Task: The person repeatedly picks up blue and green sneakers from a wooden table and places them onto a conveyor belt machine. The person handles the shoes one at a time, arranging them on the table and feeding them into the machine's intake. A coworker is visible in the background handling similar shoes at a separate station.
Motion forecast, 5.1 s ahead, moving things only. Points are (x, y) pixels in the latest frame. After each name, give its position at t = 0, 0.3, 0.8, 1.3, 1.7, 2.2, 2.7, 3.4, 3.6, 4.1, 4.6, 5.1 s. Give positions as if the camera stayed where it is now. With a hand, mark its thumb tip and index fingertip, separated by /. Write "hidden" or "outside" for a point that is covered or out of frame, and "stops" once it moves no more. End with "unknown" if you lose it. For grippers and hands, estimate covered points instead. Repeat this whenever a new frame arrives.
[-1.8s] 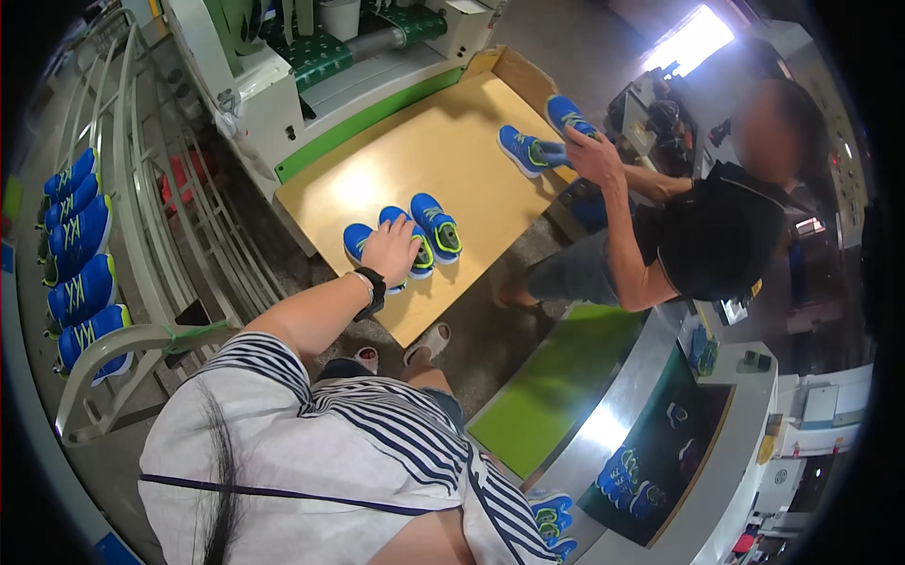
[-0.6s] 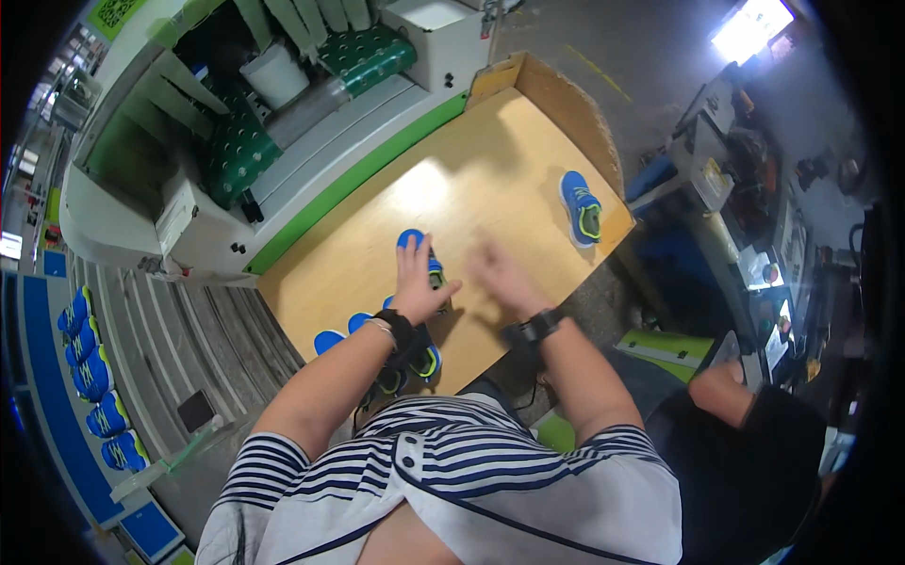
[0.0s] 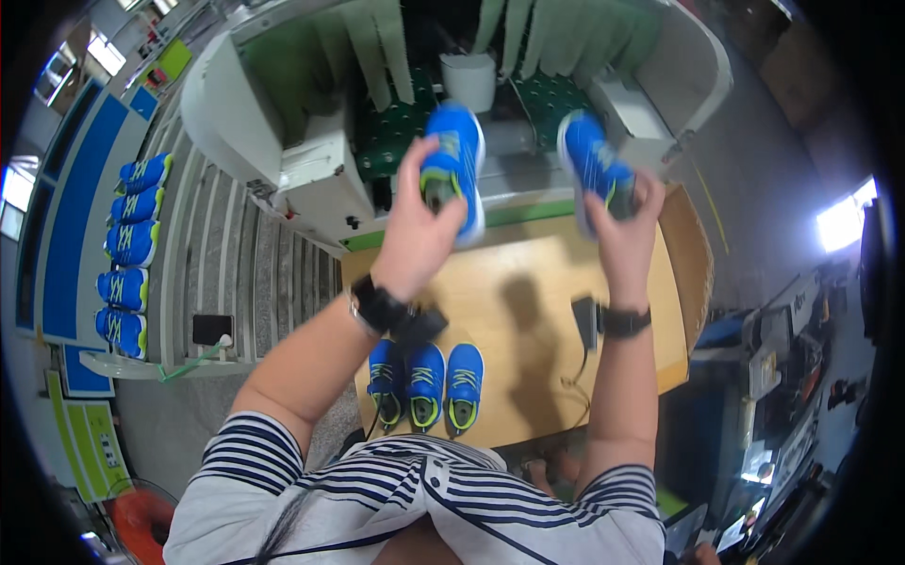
blue and green sneaker: (451, 169) (425, 88) (418, 82) (413, 77) (408, 73) (408, 73) (408, 73) hidden hidden hidden hidden hidden
blue and green sneaker: (597, 167) (555, 83) (513, 82) (466, 84) (427, 87) (427, 87) (427, 87) hidden hidden hidden hidden hidden
left hand: (455, 202)/(435, 147) (448, 116)/(399, 89) (400, 362)/(408, 347) (375, 353)/(387, 346) (218, 545)/(234, 562) unknown
right hand: (591, 197)/(636, 171) (564, 120)/(592, 79) (530, 453)/(541, 408) (533, 481)/(525, 457) (461, 533)/(457, 520) (411, 446)/(403, 432) (433, 438)/(429, 426) (471, 462)/(470, 453) (481, 474)/(481, 466) (501, 472)/(501, 467) (484, 458)/(484, 455) (467, 448)/(468, 448)

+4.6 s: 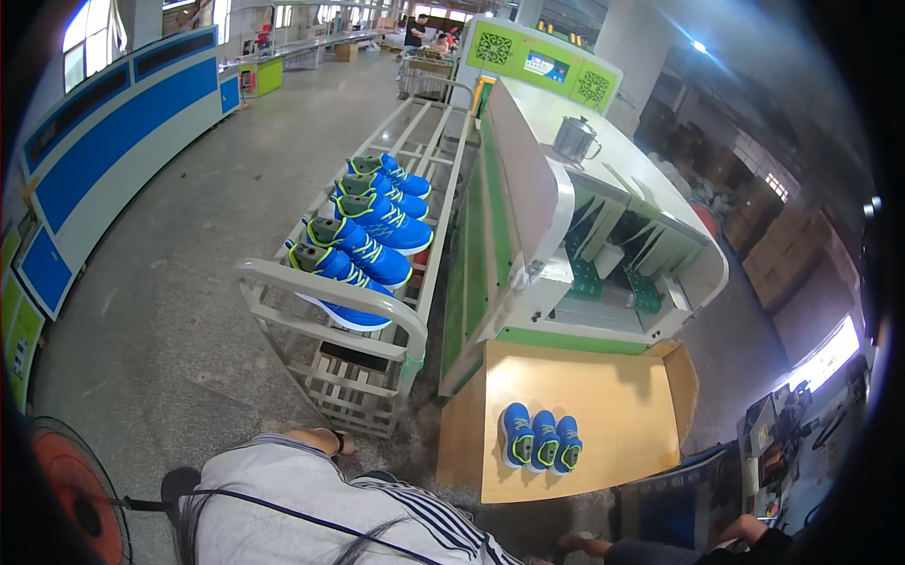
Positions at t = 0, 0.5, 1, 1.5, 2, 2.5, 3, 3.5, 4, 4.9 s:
left hand: (356, 453)/(346, 456) (391, 458)/(381, 456) (382, 454)/(376, 449) (395, 454)/(389, 453) (549, 425)/(549, 411) (556, 440)/(551, 431) (544, 447)/(539, 424) (542, 447)/(538, 425) (536, 447)/(535, 425) (534, 448)/(535, 425)
right hand: (550, 513)/(547, 514) (538, 506)/(535, 508) (513, 540)/(511, 544) (520, 556)/(522, 551) (584, 455)/(596, 443) (557, 440)/(562, 429) stops

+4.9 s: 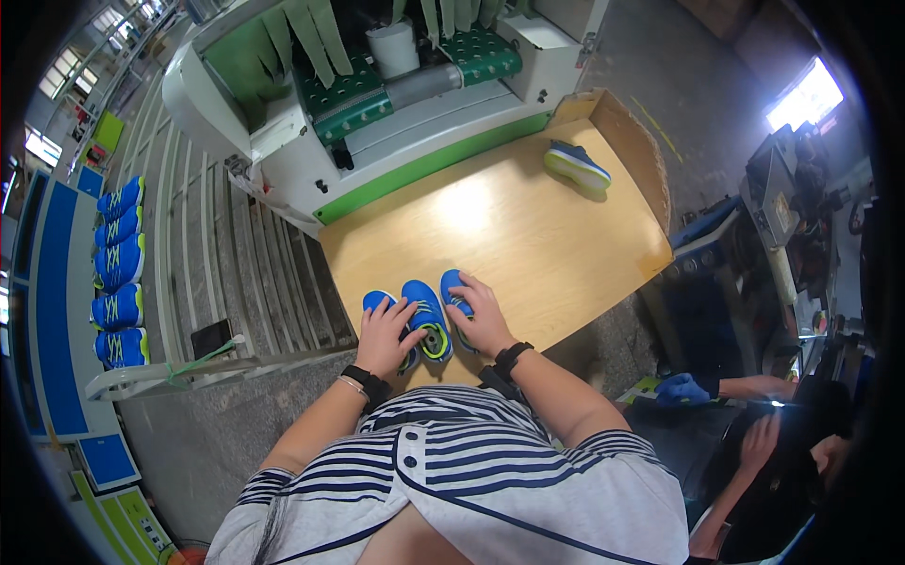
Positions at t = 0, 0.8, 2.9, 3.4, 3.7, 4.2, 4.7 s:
blue and green sneaker: (577, 167) (577, 167) (551, 289) (498, 293) stops
left hand: (423, 334)/(414, 305) (420, 333)/(411, 305) (423, 331)/(417, 304) (430, 314)/(420, 294) (432, 314)/(427, 294) (432, 323)/(434, 306) (428, 325)/(426, 292)

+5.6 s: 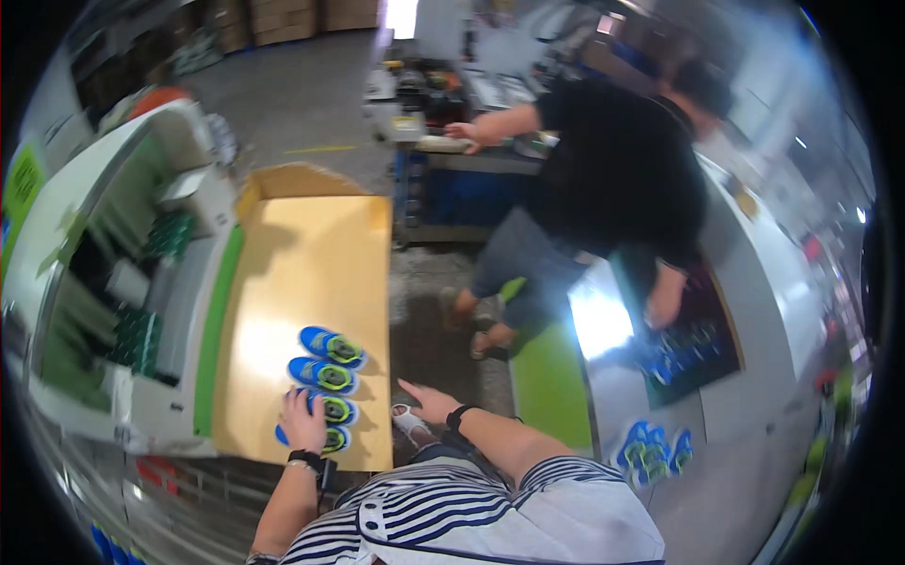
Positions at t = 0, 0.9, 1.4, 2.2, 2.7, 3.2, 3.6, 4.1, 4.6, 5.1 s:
left hand: (318, 400)/(305, 395) (309, 392)/(308, 390) (317, 391)/(313, 387) (321, 393)/(313, 386) (323, 392)/(315, 386) stops
right hand: (408, 409)/(402, 385) (494, 465)/(496, 461) (497, 469)/(502, 467) (499, 473)/(504, 472) (497, 475)/(503, 473) (497, 474)/(501, 473) (498, 472)/(503, 471) (502, 473)/(504, 471) (506, 466)/(511, 460) (482, 455)/(487, 453)

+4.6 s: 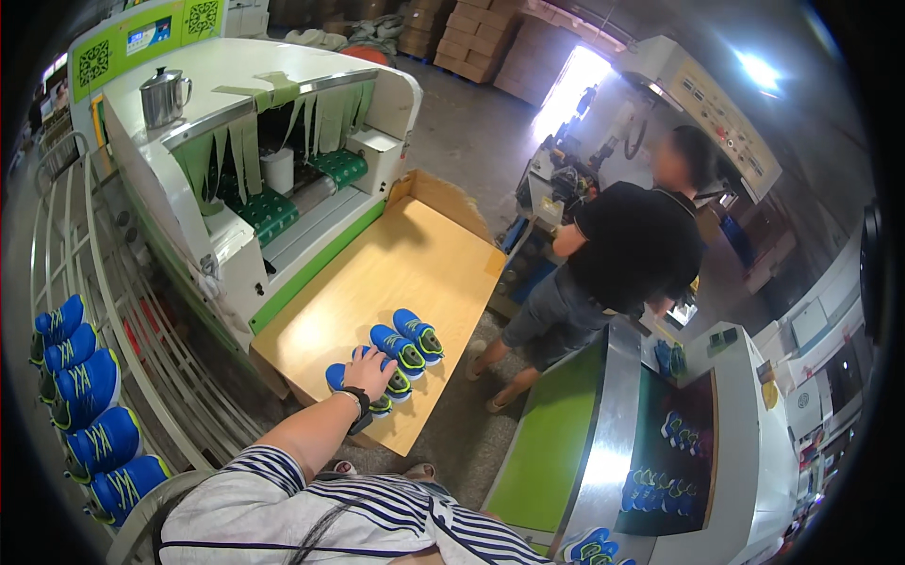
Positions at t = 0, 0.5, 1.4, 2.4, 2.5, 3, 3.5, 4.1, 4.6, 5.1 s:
blue and green sneaker: hidden (411, 256) (411, 256) (421, 277) (442, 301) (428, 323) (429, 323) (428, 318) (435, 324) (435, 324)
blue and green sneaker: hidden hidden hidden hidden hidden hidden (522, 247) (522, 247) (404, 222) (420, 264)
right hand: (462, 515)/(467, 514) (452, 493)/(454, 495) (473, 361)/(471, 359) (422, 265)/(421, 259) (441, 279)/(448, 269) (429, 345)/(434, 320) (426, 345)/(438, 318) (426, 343)/(437, 323) (400, 249)/(417, 223) (419, 273)/(422, 265)

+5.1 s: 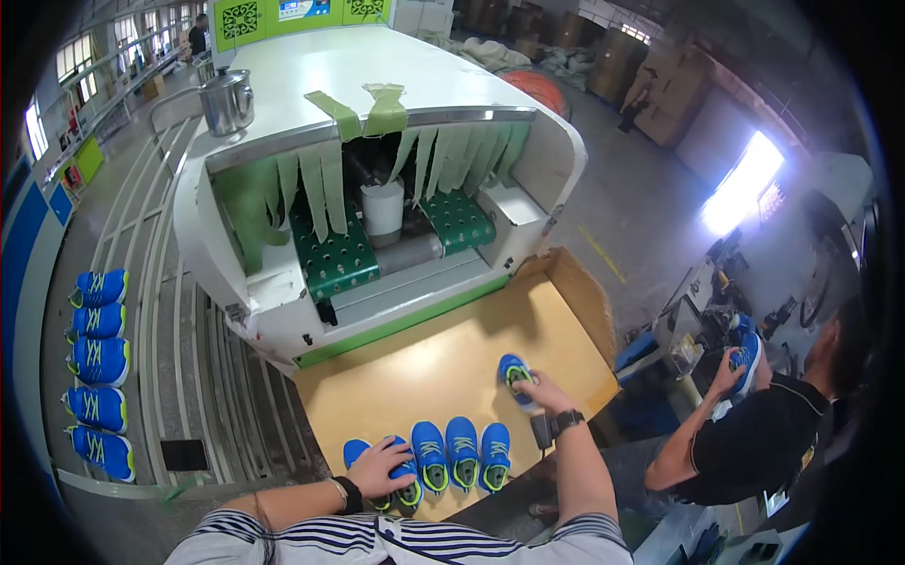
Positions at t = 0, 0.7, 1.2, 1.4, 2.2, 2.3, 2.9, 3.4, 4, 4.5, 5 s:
blue and green sneaker: (495, 456) (494, 450) (522, 310) (481, 199) (437, 188) (437, 188) (437, 188) (437, 188) (437, 188) hidden hidden
blue and green sneaker: (518, 381) (363, 240) (331, 215) (331, 215) (331, 215) (331, 215) (331, 215) (331, 215) (331, 215) hidden hidden
blue and green sneaker: hidden hidden hidden (612, 366) (612, 366) (501, 341) (513, 448) (498, 448) stops
left hand: (414, 481)/(410, 455) (391, 261)/(346, 224) (396, 350)/(374, 306) (404, 455)/(399, 423) (391, 467)/(391, 440) (391, 467)/(391, 441) (387, 460)/(390, 436) (406, 462)/(410, 439) (376, 498)/(405, 467) (375, 498)/(409, 464) (381, 498)/(413, 464)
right hand: (514, 388)/(527, 374) (481, 474)/(514, 449) (522, 339)/(558, 306) (478, 228)/(499, 191) (504, 344)/(526, 317) (473, 349)/(489, 319) (520, 476)/(526, 438) (480, 486)/(509, 468) (433, 501)/(475, 476) (438, 500)/(480, 473) (441, 498)/(483, 472)

